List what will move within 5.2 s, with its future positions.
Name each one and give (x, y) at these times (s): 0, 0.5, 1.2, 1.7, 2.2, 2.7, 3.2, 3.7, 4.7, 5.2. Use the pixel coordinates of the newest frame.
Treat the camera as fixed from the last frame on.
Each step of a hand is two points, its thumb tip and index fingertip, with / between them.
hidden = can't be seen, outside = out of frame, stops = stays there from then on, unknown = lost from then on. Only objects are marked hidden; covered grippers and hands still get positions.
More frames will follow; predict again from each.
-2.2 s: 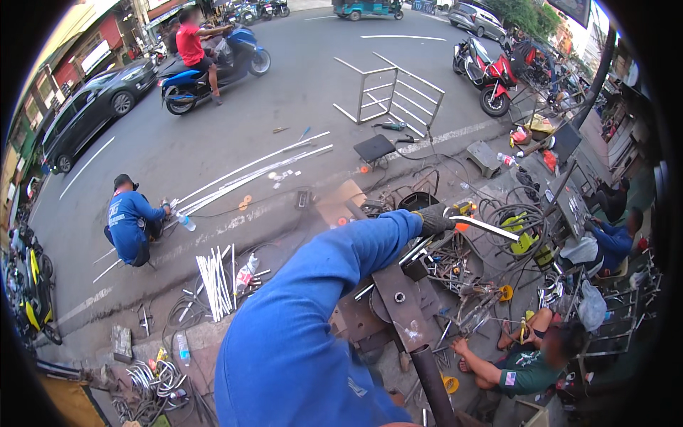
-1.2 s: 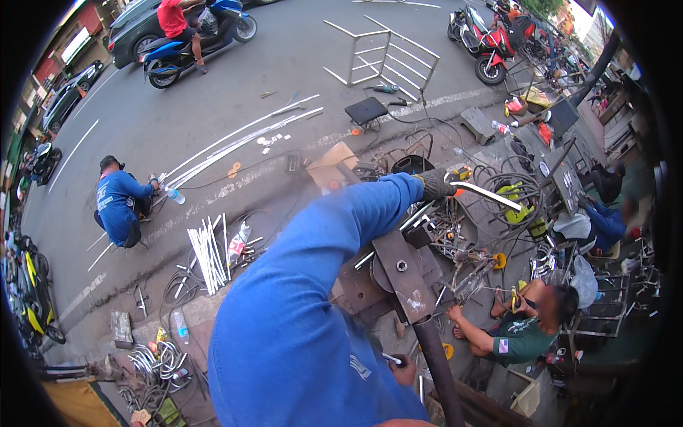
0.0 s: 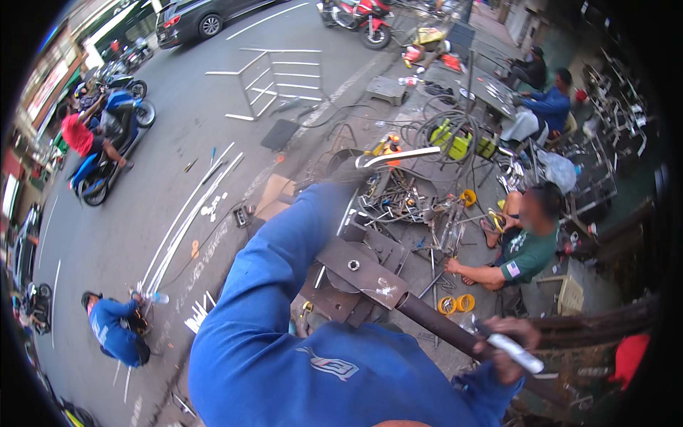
bent steel tube: (361, 165) (359, 166) (364, 166) (368, 170) (369, 173) (370, 174) (368, 173) (364, 174) stops
white marker pen: (512, 350) (553, 332) (473, 184) (391, 209) (385, 211) (383, 212) (383, 215) (383, 215) (382, 205) (435, 135)
left hand: (374, 172)/(373, 167) (367, 173)/(366, 168) (371, 173)/(369, 169) (373, 176)/(365, 168) (378, 172)/(366, 165) (374, 172)/(364, 167) (377, 173)/(366, 168) (363, 181)/(368, 173) (362, 190)/(360, 185) (362, 170)/(365, 175)
right hand: (492, 355)/(494, 331) (550, 354)/(546, 345) (489, 186)/(464, 182) (384, 209)/(376, 207) (378, 213)/(371, 210) (375, 215)/(368, 210) (374, 219)/(366, 212) (374, 221)/(365, 210) (375, 208)/(366, 203) (456, 161)/(446, 123)

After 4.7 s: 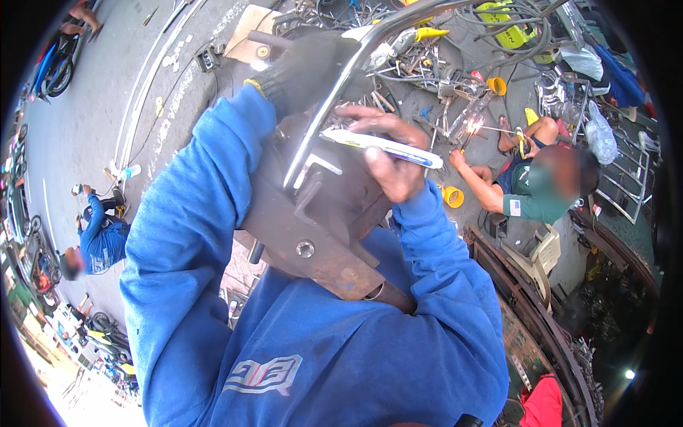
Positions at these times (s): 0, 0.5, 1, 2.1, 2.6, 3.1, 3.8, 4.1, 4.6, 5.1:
bent steel tube: (357, 56) (362, 52) (362, 64) (367, 56) (363, 67) (364, 69) (360, 84) (358, 61) stops
white marker pen: (384, 147) outside (399, 114) (407, 102) (408, 94) (415, 88) (410, 100) (415, 106) (406, 103) (398, 84)
yellow-handled locking pliers: (401, 19) (404, 19) (394, 30) (416, 31) (416, 34) (411, 35) (401, 44) (407, 28) (409, 27) (404, 30)
left hand: (357, 75)/(357, 60) (364, 42)/(369, 51) (362, 38)/(375, 48) (367, 36)/(372, 45) (378, 46)/(379, 45) (379, 47)/(382, 43) (379, 60)/(386, 47) (369, 80)/(369, 49) (359, 56)/(359, 51) (373, 57)/(376, 47)

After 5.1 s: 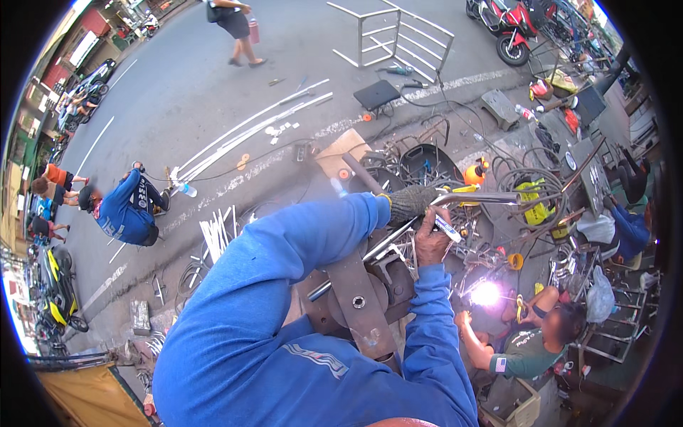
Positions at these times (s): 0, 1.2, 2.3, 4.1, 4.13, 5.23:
bent steel tube: (427, 208) (423, 212) (389, 239) (382, 250) (382, 249) (377, 253)
white marker pen: (445, 227) (460, 196) (452, 186) (457, 224) (457, 226) (434, 237)
yellow-handled locking pliers: (459, 194) hidden hidden (431, 219) (431, 221) (418, 227)
left hand: (436, 207)/(439, 201) (429, 211)/(431, 201) (310, 307)/(308, 290) (315, 315)/(314, 307) (315, 316)/(313, 307) (304, 321)/(301, 310)
right hand: (428, 211)/(428, 209) (477, 188)/(455, 183) (428, 185)/(422, 188) (441, 212)/(438, 215) (441, 213)/(437, 216) (410, 234)/(409, 225)

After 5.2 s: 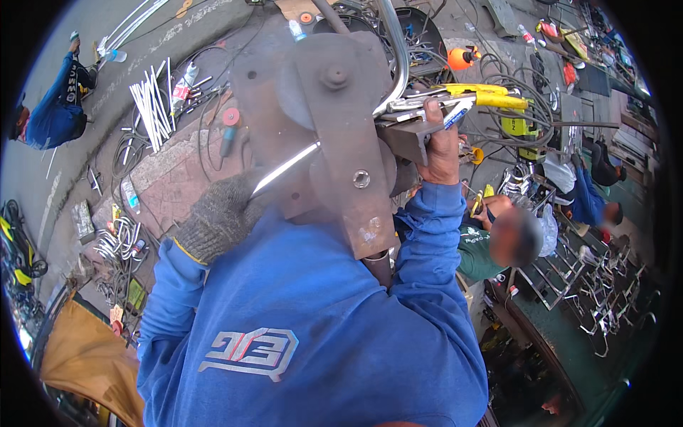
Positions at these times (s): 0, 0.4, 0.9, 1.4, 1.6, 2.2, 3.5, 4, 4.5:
bent steel tube: (380, 110) (380, 111) (379, 112) (381, 111) (381, 110) (379, 111) (385, 110) (359, 105) (375, 94)
white marker pen: (457, 113) (454, 114) (454, 115) (453, 116) (450, 115) (449, 111) (407, 342) (377, 359) (383, 356)
long steel pipe bender lever: (379, 267) (379, 267) (379, 267) (379, 267) (379, 267) (379, 267) (403, 260) (392, 275) (397, 287)
yellow-handled locking pliers: (461, 97) (462, 97) (466, 97) (473, 97) (471, 96) (469, 94) (479, 92) stops
left hand: (266, 199)/(261, 183) (265, 199)/(258, 183) (266, 197)/(260, 181) (260, 192)/(254, 176) (261, 189)/(250, 178) (257, 193)/(251, 172) (276, 157)/(269, 141) (298, 136)/(293, 113) (310, 123)/(304, 100)
right hand: (433, 99)/(420, 85) (431, 103)/(418, 90) (433, 103)/(419, 90) (431, 102)/(418, 94) (426, 102)/(415, 93) (416, 101)/(414, 94) (407, 332)/(407, 330) (383, 354)/(387, 349) (386, 354)/(388, 350)

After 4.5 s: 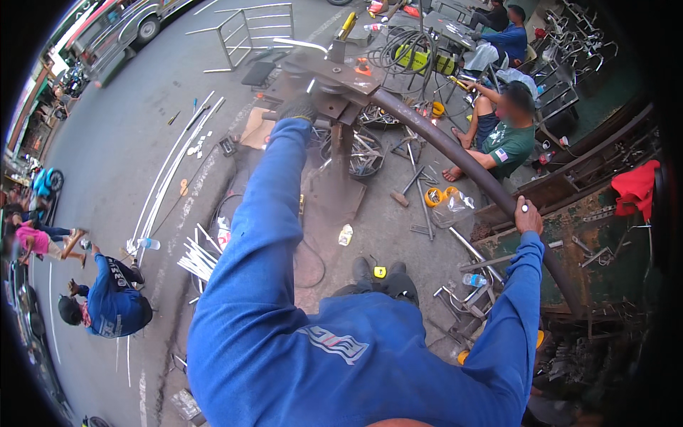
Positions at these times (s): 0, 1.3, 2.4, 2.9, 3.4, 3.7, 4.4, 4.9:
white marker pen: (525, 207) (541, 236) (542, 241) (542, 237) (542, 237) (539, 231) (530, 221) (541, 240)
long steel pipe bender lever: (464, 160) (478, 201) (475, 216) (474, 213) (476, 209) (475, 198) (458, 186) (475, 221)
left hand: (312, 100)/(302, 100) outside (275, 1)/(278, 12) (273, 2)/(280, 12) (263, 19)/(273, 24) (270, 13)/(278, 19) outside (296, 14)/(295, 22)
right hand: (521, 196)/(523, 203) (530, 229)/(535, 233) (532, 233)/(537, 237) (532, 229)/(534, 234) (532, 228)/(538, 233) (530, 223)/(534, 228) (521, 217)/(525, 228) (530, 233)/(534, 245)

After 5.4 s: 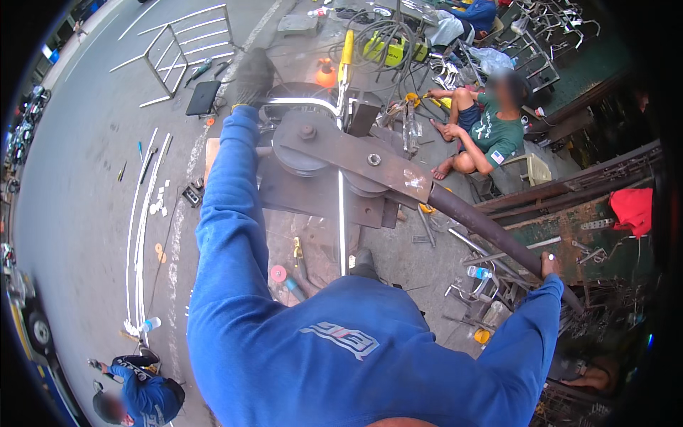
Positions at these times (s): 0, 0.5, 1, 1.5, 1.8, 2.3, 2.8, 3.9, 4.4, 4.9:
bent steel tube: (339, 123) (330, 119) (323, 184) stops
white marker pen: (552, 257) (544, 256) (536, 257) (569, 283) (571, 283) (572, 283) (576, 296) (555, 369) (555, 356) (553, 353)
long steel pipe bender lever: (482, 227) (471, 220) (486, 222) (520, 249) (519, 245) (525, 248) (532, 263) (525, 332) (512, 303) (508, 301)
left hand: (270, 59)/(267, 64) (268, 56)/(264, 56) (529, 242)/(520, 232) (515, 236)/(505, 229) (519, 238)/(511, 230) (538, 254)/(530, 245) (569, 291)/(559, 289) (546, 363)/(543, 358) (547, 355)/(545, 349) (544, 349)/(539, 342)
right hand: (543, 253)/(545, 257) (540, 252)/(539, 255) (534, 252)/(536, 244) (568, 280)/(564, 279) (570, 281)/(568, 282) (571, 282)/(569, 280) (573, 292)/(570, 290) (557, 365)/(555, 360) (555, 352)/(553, 348) (553, 350)/(552, 346)

